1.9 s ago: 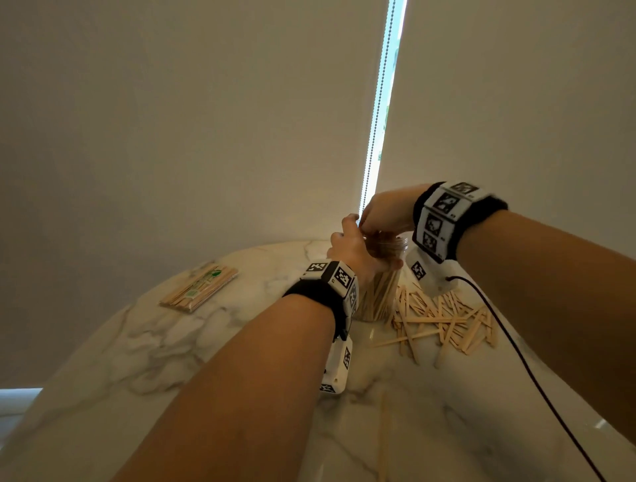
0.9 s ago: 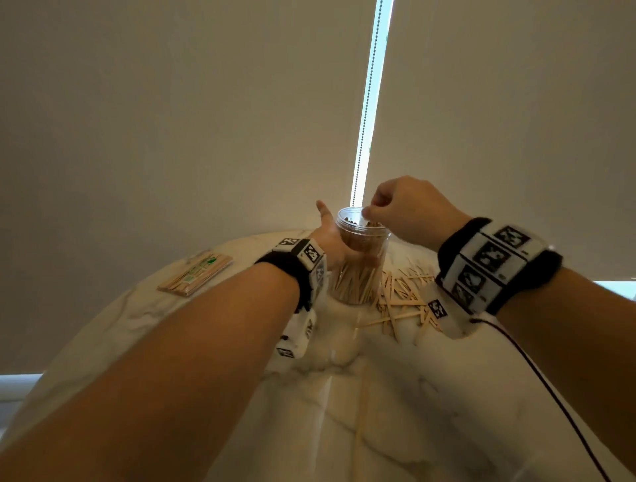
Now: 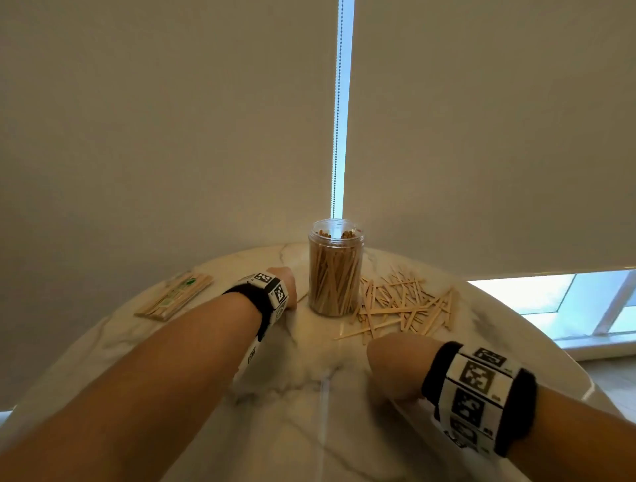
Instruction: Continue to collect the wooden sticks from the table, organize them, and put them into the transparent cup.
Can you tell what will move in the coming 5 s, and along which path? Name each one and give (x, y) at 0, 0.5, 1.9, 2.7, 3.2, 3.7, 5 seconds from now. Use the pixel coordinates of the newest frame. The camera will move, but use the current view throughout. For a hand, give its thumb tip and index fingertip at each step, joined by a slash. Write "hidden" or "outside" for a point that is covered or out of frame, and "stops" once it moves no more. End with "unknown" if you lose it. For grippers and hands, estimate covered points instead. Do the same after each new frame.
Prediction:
large bundle of wooden sticks: (397, 304) (397, 304) (379, 311) (359, 339) (342, 353) (337, 350) (265, 316)
single wooden stick: (340, 383) (345, 339) hidden hidden hidden hidden hidden
single wooden stick: (301, 297) (289, 289) hidden hidden hidden hidden hidden
left hand: (295, 307)/(284, 302) (285, 321)/(288, 324) (363, 329)/(355, 335) (344, 358)/(334, 347) (326, 368)/(318, 352) (326, 365)/(314, 347) (284, 272)/(290, 288)
right hand: (371, 386)/(387, 389) (349, 318)/(349, 328) (382, 305)/(401, 299) (385, 338)/(373, 325) (356, 342)/(343, 331) (351, 347)/(337, 333) (279, 332)/(282, 342)

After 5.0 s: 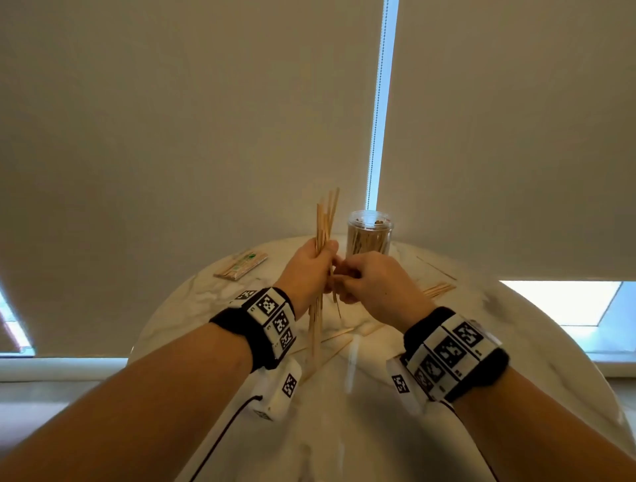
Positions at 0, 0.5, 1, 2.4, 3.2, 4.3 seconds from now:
large bundle of wooden sticks: (321, 263) (321, 235) (299, 225) (352, 303) (360, 282) (363, 280)
left hand: (333, 237)/(337, 250) (334, 225)/(334, 236) (307, 205)/(313, 219) (378, 338)/(369, 301) (311, 237)/(323, 270) (348, 252)/(340, 272)
right hand: (329, 274)/(330, 283) (323, 301)/(325, 310) (325, 317)/(326, 325) (349, 278)/(356, 304) (398, 259)/(405, 292) (382, 265)/(384, 292)

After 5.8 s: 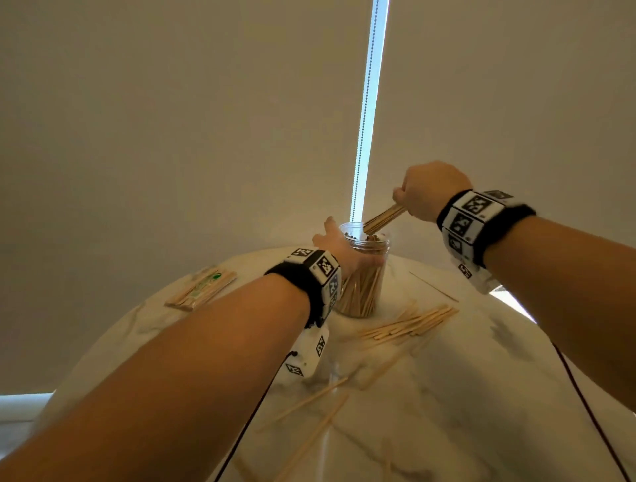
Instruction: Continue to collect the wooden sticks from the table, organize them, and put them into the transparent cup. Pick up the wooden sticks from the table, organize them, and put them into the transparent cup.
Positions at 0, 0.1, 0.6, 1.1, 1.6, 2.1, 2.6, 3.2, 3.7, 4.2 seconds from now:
large bundle of wooden sticks: (386, 218) (373, 223) (368, 230) (366, 238) (366, 248) hidden hidden hidden hidden hidden
bundle of wooden sticks: (412, 324) (412, 324) (412, 324) (412, 324) (412, 324) (412, 324) (412, 324) (388, 352) (401, 376) (452, 405)
left hand: (387, 258)/(330, 218) (391, 256)/(330, 213) (384, 263)/(341, 225) (381, 265)/(341, 224) (378, 264)/(340, 225) (376, 266)/(340, 224) (379, 266)/(332, 222) (337, 416)/(310, 388) (327, 408)/(319, 392) (357, 323)/(344, 351)
right hand: (398, 189)/(415, 203) (381, 193)/(398, 202) (359, 217)/(376, 209) (358, 226)/(356, 230) (360, 235)/(358, 235) (356, 234)/(360, 232) (419, 252)/(419, 264) (413, 349)/(417, 342) (427, 384)/(428, 385) (425, 376)/(438, 394)

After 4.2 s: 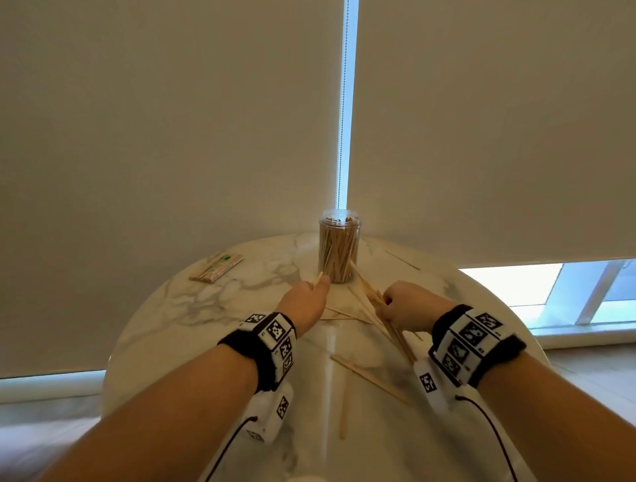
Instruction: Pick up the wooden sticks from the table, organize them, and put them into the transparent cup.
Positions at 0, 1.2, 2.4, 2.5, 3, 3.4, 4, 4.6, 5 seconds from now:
bundle of wooden sticks: (384, 312) (304, 299) (350, 222) (359, 213) (341, 211) (352, 216) (344, 225) hidden hidden
single wooden stick: (401, 258) (401, 258) (401, 258) (401, 258) (401, 258) (401, 258) (401, 258) (392, 254) (376, 292)
left hand: (330, 273)/(323, 297) (279, 219)/(294, 245) (316, 234)/(307, 228) (329, 240)/(305, 223) (357, 235)/(323, 208) (356, 236)/(324, 209) (355, 238)/(323, 209) (359, 238)/(338, 235) (298, 284)/(281, 287)
right hand: (377, 308)/(386, 319) (302, 303)/(314, 287) (369, 219)/(367, 238) (373, 205)/(373, 220) (348, 197)/(350, 198) (350, 210)/(354, 202) (342, 217)/(335, 219) (397, 268)/(401, 267) (383, 291)/(385, 291)

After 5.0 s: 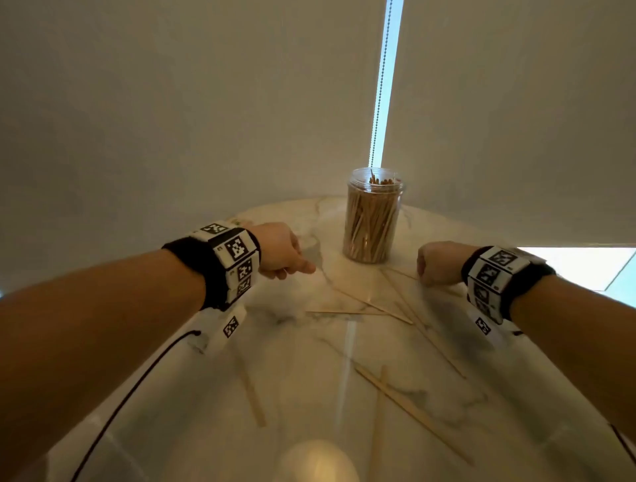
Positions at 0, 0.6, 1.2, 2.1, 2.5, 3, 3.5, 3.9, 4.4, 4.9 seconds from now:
small bundle of wooden sticks: (409, 313) (340, 316) (381, 340) (412, 342) (415, 330) (329, 260) (306, 263) (310, 260) (336, 266) (314, 254)
left hand: (316, 267)/(294, 268) (255, 362)/(249, 374) (301, 355)/(290, 367) (342, 384)/(333, 373) (324, 280)/(330, 300) (334, 234)/(350, 248) (293, 225)/(306, 243) (306, 246)/(311, 241) (331, 226)/(351, 247) (284, 209)/(304, 231)
right hand: (427, 278)/(428, 277) (354, 325)/(366, 327) (401, 357)/(419, 363) (437, 376)/(438, 365) (425, 355)/(439, 356) (326, 269)/(321, 265) (408, 352)/(439, 353) (437, 375)/(430, 371) (346, 216)/(339, 215) (318, 225)/(325, 231)

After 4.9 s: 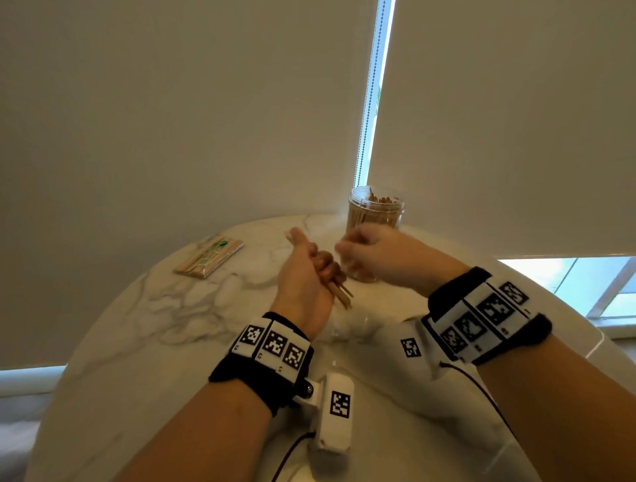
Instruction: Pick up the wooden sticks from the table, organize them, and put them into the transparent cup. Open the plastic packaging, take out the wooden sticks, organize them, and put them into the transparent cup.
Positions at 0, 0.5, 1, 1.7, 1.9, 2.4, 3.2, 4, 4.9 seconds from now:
small bundle of wooden sticks: (326, 275) (331, 272) (341, 264) (417, 177) (388, 186) (380, 203) hidden hidden hidden
left hand: (294, 228)/(317, 252) (295, 235)/(319, 238) (313, 243)/(333, 241) (380, 227)/(343, 207) (421, 216)/(347, 185) (394, 226)/(350, 191) (393, 229)/(348, 193) (393, 229)/(347, 193) (223, 268)/(200, 260)
right hand: (333, 245)/(336, 251) (353, 293)/(351, 311) (354, 250)/(355, 274) (448, 163)/(433, 170) (403, 157)/(397, 165) (380, 189)/(381, 192) (358, 197)/(360, 202) (384, 197)/(379, 192) (324, 203)/(328, 213)

